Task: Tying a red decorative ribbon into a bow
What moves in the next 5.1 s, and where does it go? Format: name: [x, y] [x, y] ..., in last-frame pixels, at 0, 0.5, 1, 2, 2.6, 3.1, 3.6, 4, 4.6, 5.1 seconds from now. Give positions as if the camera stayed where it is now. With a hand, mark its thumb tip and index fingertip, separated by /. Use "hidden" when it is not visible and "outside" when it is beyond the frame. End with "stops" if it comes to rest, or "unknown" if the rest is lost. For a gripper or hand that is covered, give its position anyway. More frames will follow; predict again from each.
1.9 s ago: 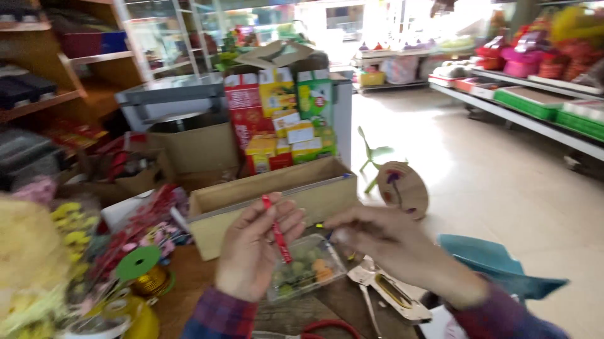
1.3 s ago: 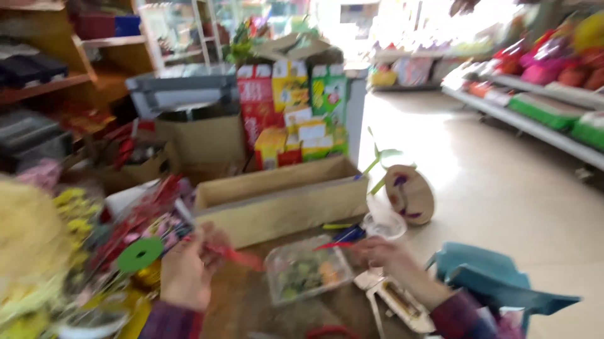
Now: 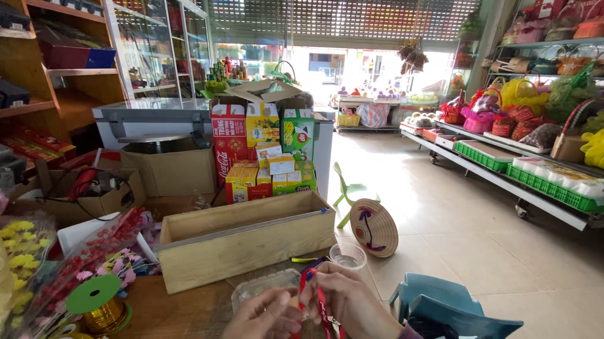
red printed ribbon: [311, 282] [293, 289] [301, 303] [256, 302] [279, 305] [295, 299] [276, 294] [301, 301] [303, 309] [292, 308]
left hand: [285, 294]/[298, 292] [279, 287]/[282, 297] [290, 302]/[299, 306] [260, 288]/[262, 283] [283, 302]/[286, 296] [285, 320]/[285, 312] [275, 298]/[277, 293] [289, 316]/[291, 305] [301, 321]/[301, 324] [293, 315]/[293, 315]
right hand: [315, 273]/[316, 283] [307, 297]/[304, 289] [307, 298]/[304, 291] [296, 304]/[302, 267] [291, 308]/[285, 293] [314, 280]/[310, 276] [312, 292]/[307, 285] [308, 291]/[307, 289] [301, 288]/[301, 295] [292, 305]/[294, 308]

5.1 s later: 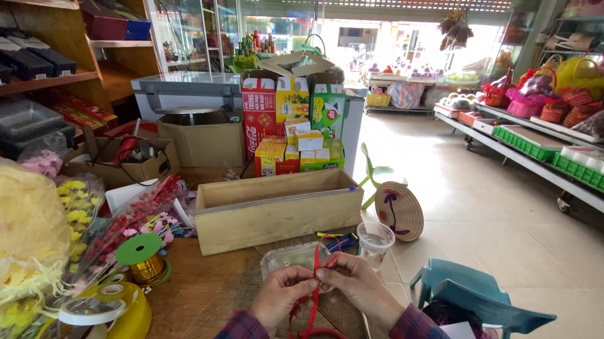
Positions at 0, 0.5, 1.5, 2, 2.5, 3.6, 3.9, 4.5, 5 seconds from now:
red printed ribbon: [317, 275] [319, 275] [317, 283] [315, 279] [313, 268] [332, 265] [353, 254] [353, 249] [345, 256]
left hand: [318, 282]/[317, 282] [317, 284]/[307, 279] [321, 289]/[313, 280] [313, 286]/[318, 274] [314, 278]/[314, 257] [313, 293]/[309, 247] [308, 334]/[322, 302] [299, 273]/[318, 298] [308, 273]/[317, 323]
right hand: [317, 272]/[320, 275] [318, 273]/[321, 278] [320, 274]/[317, 278] [322, 266]/[319, 268] [322, 272]/[316, 268] [338, 255]/[336, 258] [366, 236]/[367, 240] [362, 237]/[361, 236] [352, 245]/[345, 244]

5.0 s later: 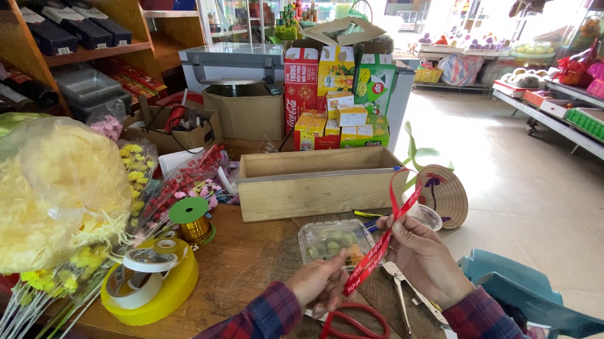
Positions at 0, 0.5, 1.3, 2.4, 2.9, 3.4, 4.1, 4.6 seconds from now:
red printed ribbon: [387, 235] [384, 237] [337, 286] [367, 252] [358, 257] [358, 255] stops
left hand: [346, 249]/[352, 297] [316, 239]/[319, 241] [335, 287]/[333, 288] [349, 269]/[351, 245] [343, 263]/[347, 244] [345, 263]/[348, 237] [352, 261]/[354, 229] [356, 262]/[356, 229]
right hand: [395, 225]/[387, 224] [389, 232]/[385, 233] [339, 298]/[334, 297] [372, 242]/[370, 241] [360, 257]/[357, 254] [359, 258]/[349, 245] [358, 253]/[353, 251] [359, 253]/[353, 244]

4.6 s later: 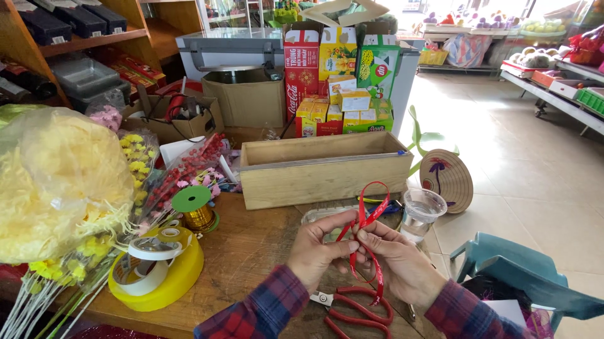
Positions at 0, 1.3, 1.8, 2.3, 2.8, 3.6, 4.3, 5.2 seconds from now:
red printed ribbon: [362, 235] [390, 232] [394, 230] [372, 232] [363, 239] [365, 236] [369, 237] [415, 207]
left hand: [359, 247]/[358, 214] [321, 253]/[320, 239] [316, 228]/[328, 211] [338, 243]/[346, 226] [349, 245]/[353, 220] [354, 251]/[359, 217] [352, 258]/[363, 210] [338, 232]/[342, 248]
right hand: [362, 237]/[356, 229] [386, 232]/[378, 224] [390, 228]/[382, 223] [370, 238]/[364, 233] [360, 242]/[354, 235] [359, 241]/[354, 237] [363, 239]/[358, 234] [411, 201]/[414, 195]

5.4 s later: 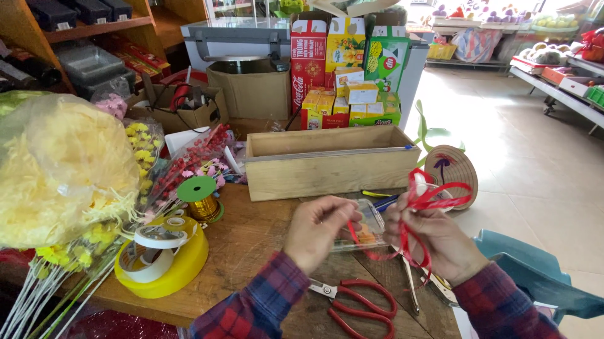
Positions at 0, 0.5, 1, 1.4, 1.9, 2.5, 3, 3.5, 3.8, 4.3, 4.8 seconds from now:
red printed ribbon: [413, 213] [411, 207] [401, 215] [385, 224] [373, 235] [371, 234] [371, 235] [373, 231] [372, 231] [371, 237] [382, 228]
left hand: [351, 213]/[357, 210] [336, 226]/[336, 216] [327, 232]/[306, 221] [328, 224]/[312, 221] [329, 260]/[323, 251] [338, 226]/[328, 221] [355, 246]/[359, 224] [364, 243]/[365, 216] [366, 245]/[364, 215] [354, 252]/[363, 227] [336, 243]/[345, 241]
right hand: [401, 217]/[402, 209] [408, 206]/[405, 198] [393, 218]/[390, 211] [383, 228]/[375, 220] [369, 240]/[362, 231] [368, 240]/[360, 235] [369, 241]/[361, 231] [369, 235]/[361, 227] [371, 232]/[362, 225] [369, 241]/[363, 232] [409, 221]/[387, 214]

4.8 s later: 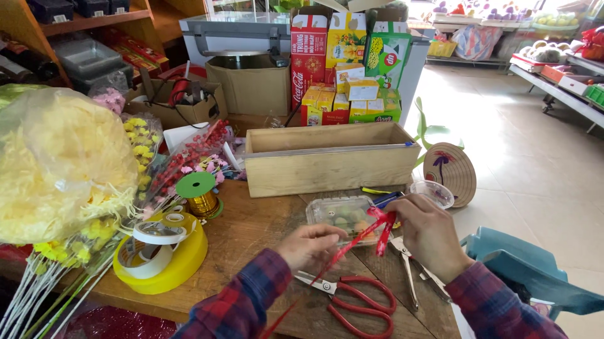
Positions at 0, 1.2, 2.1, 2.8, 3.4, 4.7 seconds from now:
red printed ribbon: [380, 224] [376, 227] [376, 227] [417, 199] [424, 199] [407, 208]
left hand: [335, 238]/[344, 237] [361, 239]/[363, 210] [362, 242]/[364, 209] [371, 273]/[362, 244] [330, 214]/[340, 216] [380, 249]/[355, 229]
right hand: [408, 217]/[386, 210] [370, 229]/[364, 226] [366, 230]/[363, 222] [412, 198]/[413, 189] [414, 197]/[414, 188] [399, 205]/[402, 197]

